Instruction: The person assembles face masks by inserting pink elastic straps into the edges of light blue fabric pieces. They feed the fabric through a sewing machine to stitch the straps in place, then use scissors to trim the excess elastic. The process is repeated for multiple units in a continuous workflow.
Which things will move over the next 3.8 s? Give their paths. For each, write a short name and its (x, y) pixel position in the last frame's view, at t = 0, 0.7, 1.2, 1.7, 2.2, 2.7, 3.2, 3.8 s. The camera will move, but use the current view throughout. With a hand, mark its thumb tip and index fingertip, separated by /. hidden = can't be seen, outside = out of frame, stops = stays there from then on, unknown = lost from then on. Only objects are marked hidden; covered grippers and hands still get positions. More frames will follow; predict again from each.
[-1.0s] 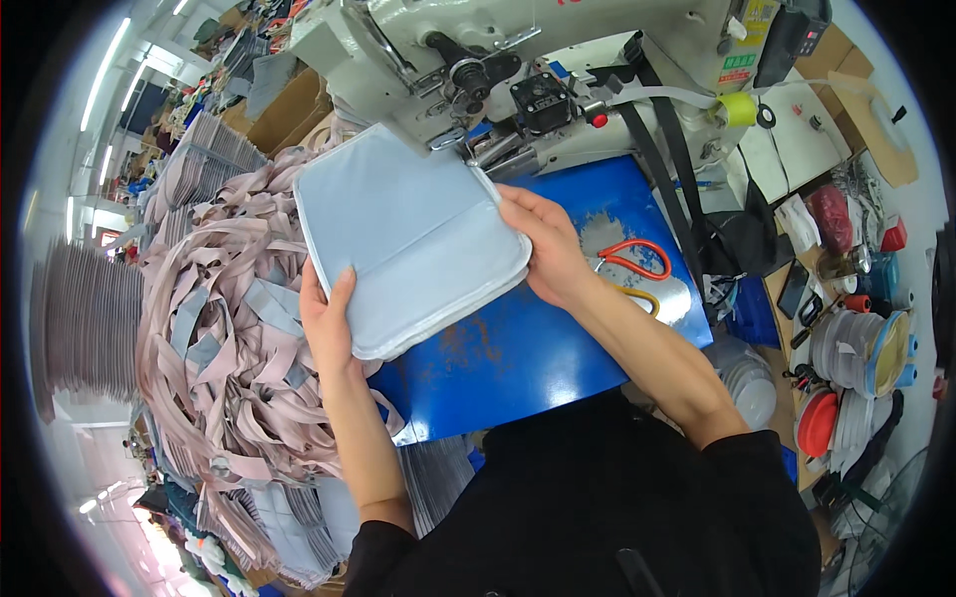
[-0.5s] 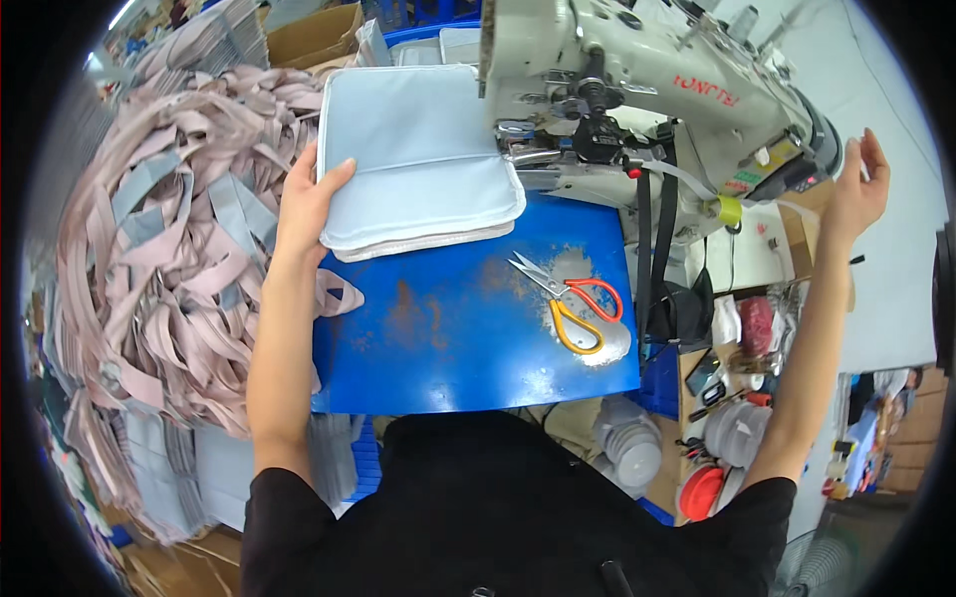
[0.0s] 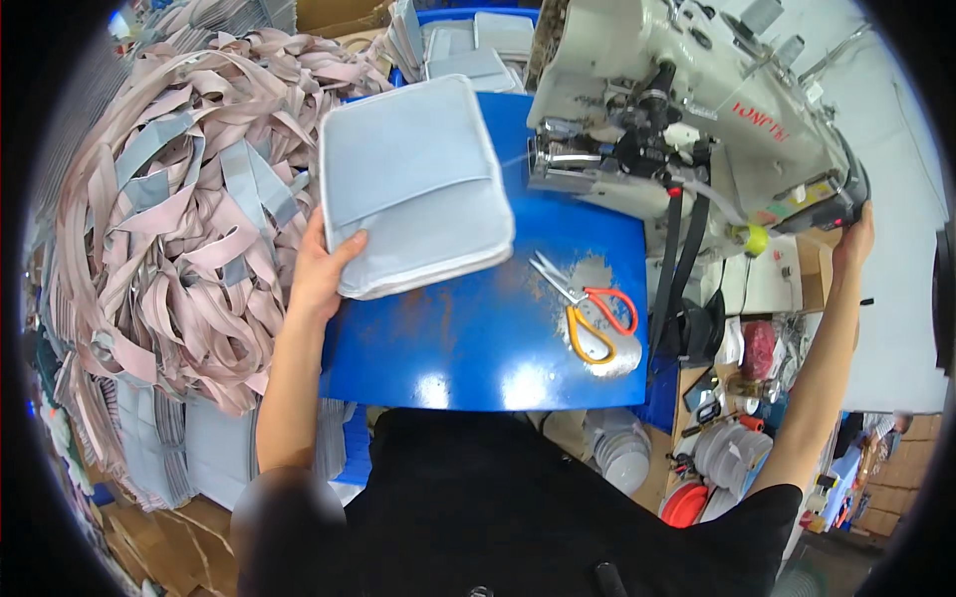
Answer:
light blue fabric pouch with white edging: (415, 185) (405, 212) (438, 98) (455, 29) stops
scissors with red and yellow handles: (578, 301) (555, 278) (547, 258) (558, 274) stops
pink fabric strap loop: hidden hidden hidden hidden (158, 123) hidden (394, 244) (436, 261)
left hand: (369, 241)/(349, 200) (358, 248)/(342, 216) (401, 101)/(370, 79) (210, 100)/(210, 76) (159, 130)/(155, 115) unknown
right hand: (865, 204)/(856, 195) (545, 317)/(561, 265) (543, 281)/(570, 244) (532, 345)/(523, 301) (515, 567)/outside (486, 367)/(471, 324) (424, 287)/(436, 217) (483, 321)/(463, 263)

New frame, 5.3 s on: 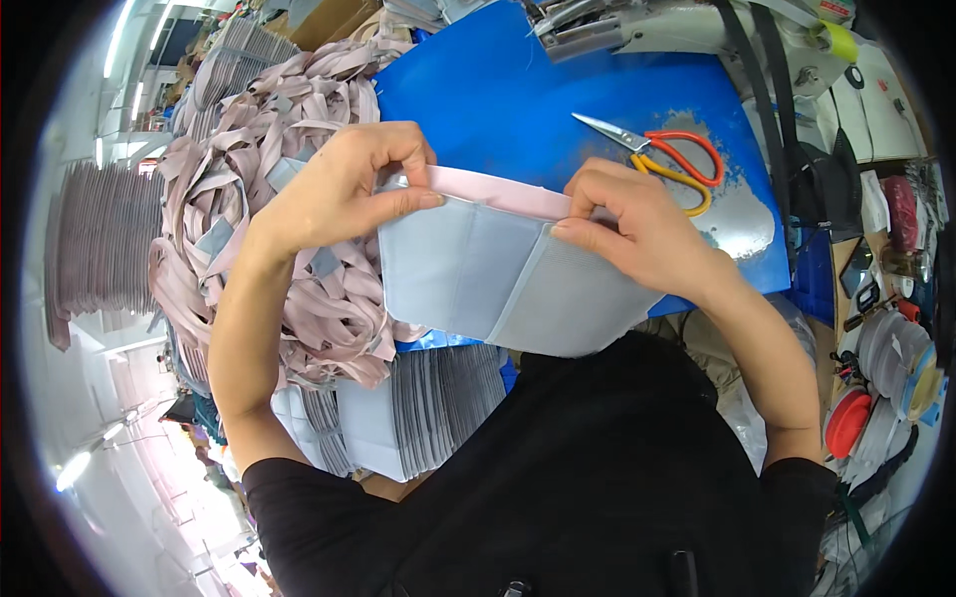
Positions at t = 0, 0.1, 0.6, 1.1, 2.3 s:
pink fabric strap loop: (500, 193) (497, 193) (485, 190) (501, 205) (478, 159)
light blue fabric panel with mesh pocket: (511, 273) (504, 272) (500, 267) (482, 267) (465, 246)
left hand: (431, 204)/(409, 188) (425, 203)/(403, 193) (404, 195)/(382, 184) (407, 189)/(383, 179) (415, 136)/(385, 132)
right hand: (564, 230)/(586, 223) (562, 230)/(589, 226) (579, 225)/(569, 215) (576, 251)/(552, 184) (536, 216)/(535, 205)

